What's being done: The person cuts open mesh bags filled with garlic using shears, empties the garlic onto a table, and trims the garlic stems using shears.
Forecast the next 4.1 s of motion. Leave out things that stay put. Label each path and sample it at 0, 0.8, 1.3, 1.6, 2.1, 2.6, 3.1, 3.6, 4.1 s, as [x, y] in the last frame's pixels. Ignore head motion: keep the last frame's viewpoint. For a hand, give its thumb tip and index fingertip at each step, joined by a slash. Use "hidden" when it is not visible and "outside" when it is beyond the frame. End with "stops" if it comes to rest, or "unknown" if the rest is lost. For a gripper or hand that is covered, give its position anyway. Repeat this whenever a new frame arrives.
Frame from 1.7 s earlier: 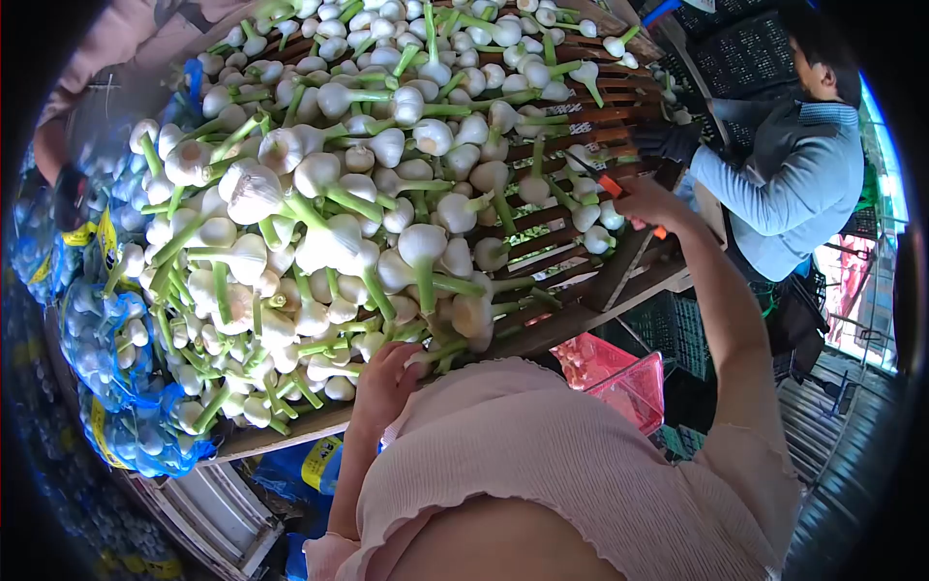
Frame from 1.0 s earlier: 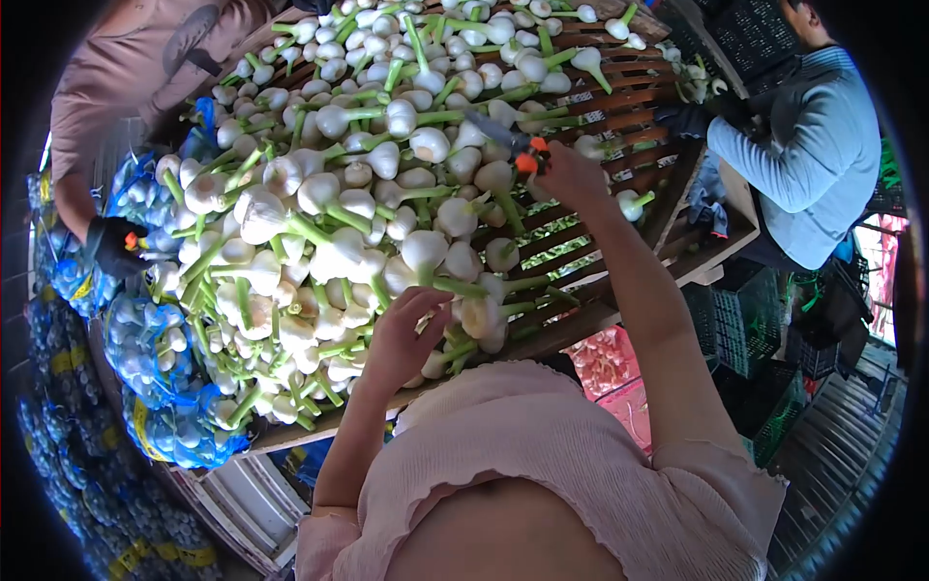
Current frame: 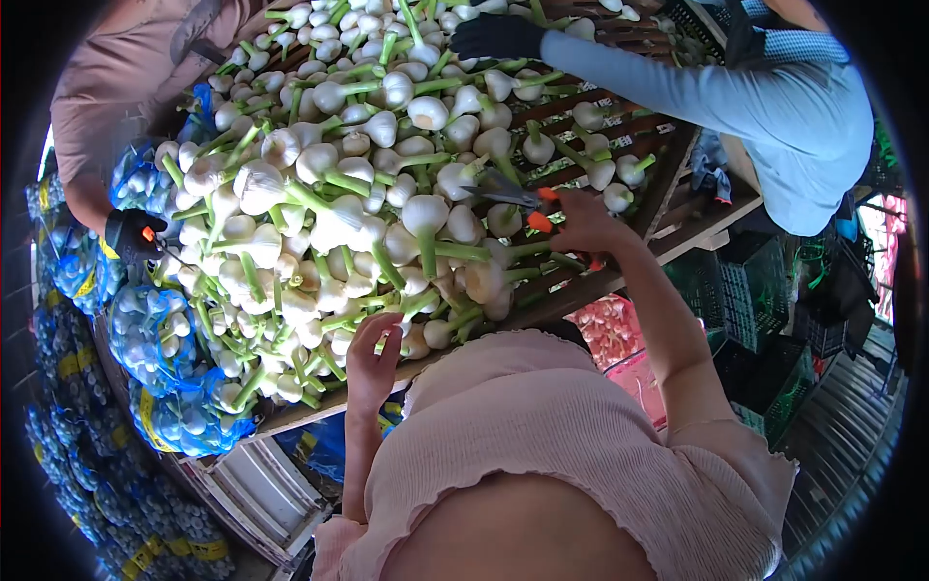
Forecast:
orange-handled shears: [533, 203] [578, 203] [580, 218] [564, 222] [533, 230] [609, 272] [627, 252] [631, 278] [649, 192]
large garlic bulb with thick stem: [424, 216] [424, 216] [424, 216] [424, 216] [456, 203] [459, 239] [505, 184] [609, 108] [609, 108]
white garlic bulb with green stem: hidden hidden hidden hidden hidden [490, 217] [490, 217] [556, 181] [632, 84]
left hand: [397, 330]/[397, 316] [409, 330]/[410, 319] [397, 328]/[394, 308] [421, 272]/[414, 234] [479, 223]/[463, 185] [462, 252]/[455, 224] [531, 210]/[517, 168] [568, 198]/[564, 165] [530, 148]/[506, 101]
right hand: [548, 237]/[552, 195] [589, 224]/[598, 217] [611, 246]/[604, 203] [576, 261]/[578, 222] [552, 273]/[565, 224] [610, 311]/[614, 258] [607, 273]/[616, 247] [622, 301]/[631, 260] [633, 209]/[632, 187]

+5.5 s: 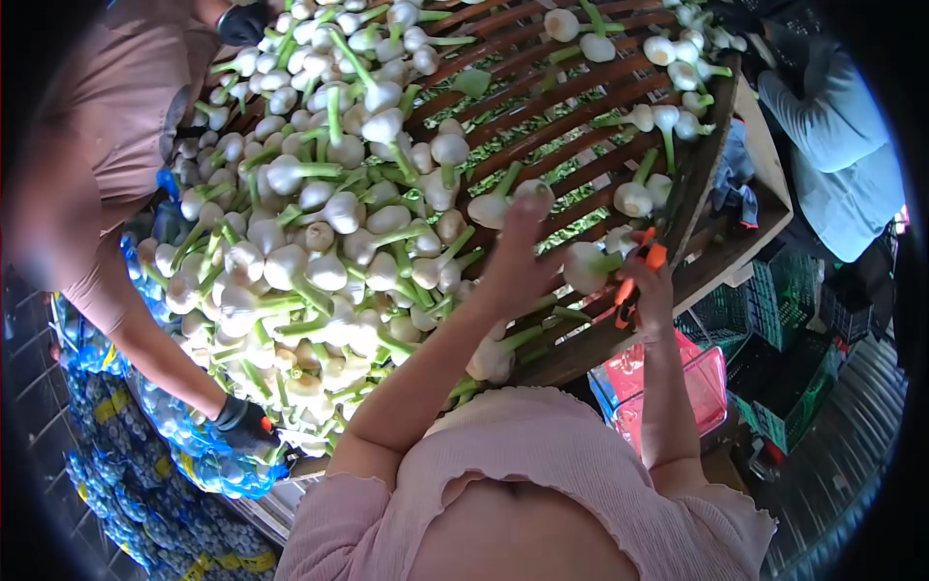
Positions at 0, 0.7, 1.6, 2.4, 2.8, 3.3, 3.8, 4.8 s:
orange-handled shears: [644, 254] [620, 208] [633, 194] [519, 135] [406, 112] [476, 59] [522, 184] [725, 129]
white garlic bulb with green stem: [489, 211] [547, 196] hidden hidden hidden hidden hidden hidden
left hand: [542, 252]/[537, 202] [529, 196]/[527, 154] [454, 45]/[397, 42] [354, 106]/[318, 104] [314, 227]/[292, 200] [269, 199]/[264, 167] [445, 175]/[441, 127] [474, 214]/[466, 191]
right hand: [627, 261]/[631, 235] [596, 231]/[597, 205] [604, 214]/[613, 184] [512, 167]/[513, 126] [408, 133]/[419, 104] [457, 79]/[483, 59] [509, 212]/[522, 172] [690, 147]/[691, 145]

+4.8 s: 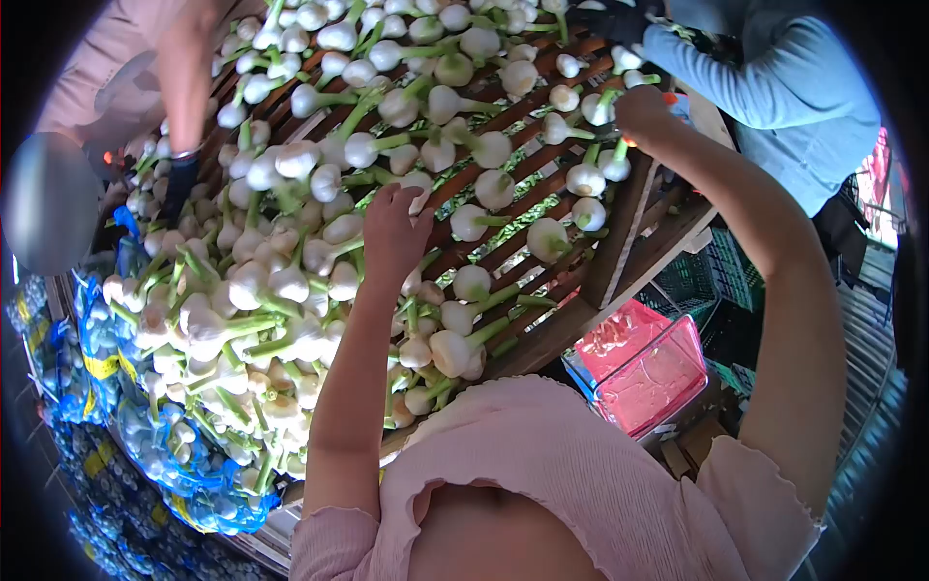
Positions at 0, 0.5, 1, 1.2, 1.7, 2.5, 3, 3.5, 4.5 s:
orange-handled shears: [668, 102] [520, 150] [629, 232] [635, 244] [646, 301] [623, 329] [527, 193] [438, 241] [487, 332]
large garlic bulb with long stem: hidden hidden hidden hidden hidden [330, 351] [330, 351] [307, 329] hidden
left hand: [428, 212]/[417, 191] [393, 249]/[382, 227] [375, 217]/[364, 212] [354, 224]/[348, 220] [506, 109]/[502, 94] [555, 388]/[554, 355] [348, 394]/[344, 379] [329, 332]/[285, 327] [250, 353]/[227, 358]
right hand: [634, 123]/[635, 121] [544, 181]/[545, 135] [611, 263]/[628, 220] [613, 275]/[633, 234] [622, 325]/[644, 284] [601, 350]/[609, 313] [555, 210]/[546, 163] [461, 270]/[445, 218] [489, 377]/[477, 312]

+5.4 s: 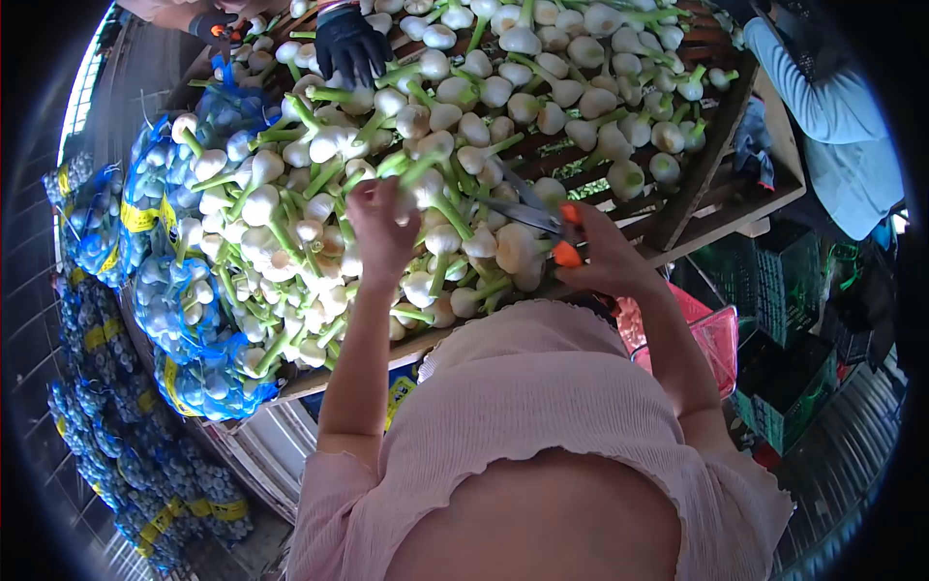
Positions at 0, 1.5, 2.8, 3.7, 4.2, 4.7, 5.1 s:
orange-handled shears: [559, 229] [702, 228] [657, 261] [646, 205] [572, 149] [609, 133] [639, 213]
large tan-tinged garlic bulb: [515, 247] [515, 247] [527, 229] hidden hidden hidden hidden
left hand: [412, 212]/[396, 178] [546, 120]/[547, 101] [537, 238]/[534, 207] [437, 91]/[429, 83] [439, 244]/[437, 224] [436, 249]/[439, 215] [538, 200]/[516, 154]
right hand: [567, 263]/[570, 204] [674, 240]/[689, 208] [642, 291]/[656, 251] [636, 223]/[647, 190] [598, 168]/[589, 129] [630, 159]/[626, 133] [645, 248]/[657, 188]

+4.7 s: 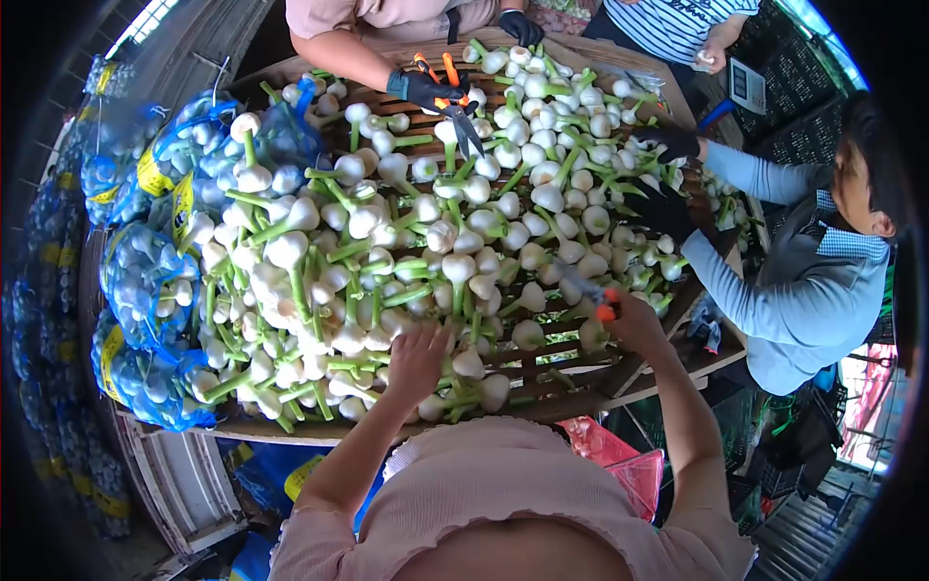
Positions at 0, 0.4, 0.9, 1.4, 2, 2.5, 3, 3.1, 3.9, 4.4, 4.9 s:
orange-handled shears: [598, 298] [606, 365] [637, 360] [607, 280] [650, 345] [650, 319] [636, 359] [622, 360] [621, 349] [643, 277] [526, 332]
white garlic bulb with green stem: hidden [521, 321] [512, 277] hidden hidden hidden hidden hidden hidden hidden hidden
white garlic bulb with green stem: hidden hidden hidden hidden hidden hidden [475, 226] [475, 238] [509, 291] hidden hidden
left hand: [430, 354]/[443, 327] [535, 341]/[527, 299] [524, 292]/[511, 255] [514, 288]/[502, 259] [543, 290]/[542, 261] [566, 261]/[582, 247] [471, 227]/[476, 206] [465, 228]/[471, 213] [503, 280]/[511, 283] [459, 356]/[462, 320] [416, 406]/[398, 381]
right hand: [608, 322]/[611, 301] [605, 393]/[625, 349] [615, 370]/[631, 348] [603, 307]/[619, 278] [633, 361]/[649, 327] [628, 331]/[646, 292] [617, 375]/[640, 334] [605, 382]/[626, 340] [611, 375]/[633, 347] [629, 293]/[642, 281] [509, 355]/[518, 339]

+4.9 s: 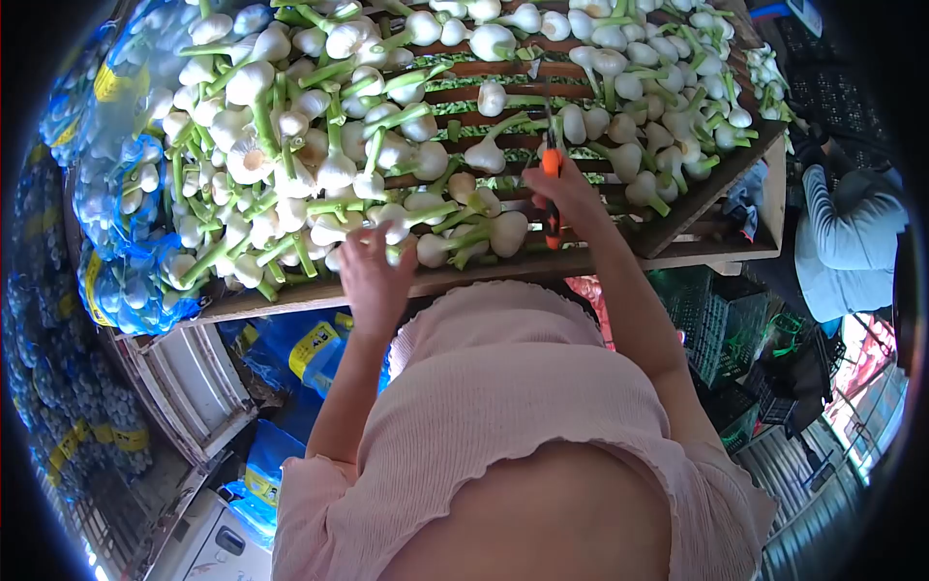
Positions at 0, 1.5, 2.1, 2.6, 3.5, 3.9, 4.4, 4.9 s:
orange-handled shears: [552, 160] [708, 136] [691, 225] [571, 236] [681, 285] [627, 255] [631, 159] [588, 106]
white garlic bulb with green stem: hidden hidden [435, 194] [494, 217] hidden hidden hidden hidden
large garlic bulb with long stem: hidden hidden hidden hidden [568, 229] [562, 206] hidden hidden
left hand: [412, 249]/[389, 218] [420, 210]/[401, 174] [443, 245]/[453, 215] [494, 220]/[494, 193] [572, 237]/[578, 206] [565, 228]/[587, 192] [528, 219]/[531, 169] [616, 189]/[622, 167]
right hand: [531, 185]/[541, 169] [678, 148]/[708, 132] [664, 245]/[696, 213] [578, 280]/[591, 230] [656, 315]/[678, 287] [620, 278]/[630, 255] [626, 188]/[650, 156] [612, 114]/[609, 87]

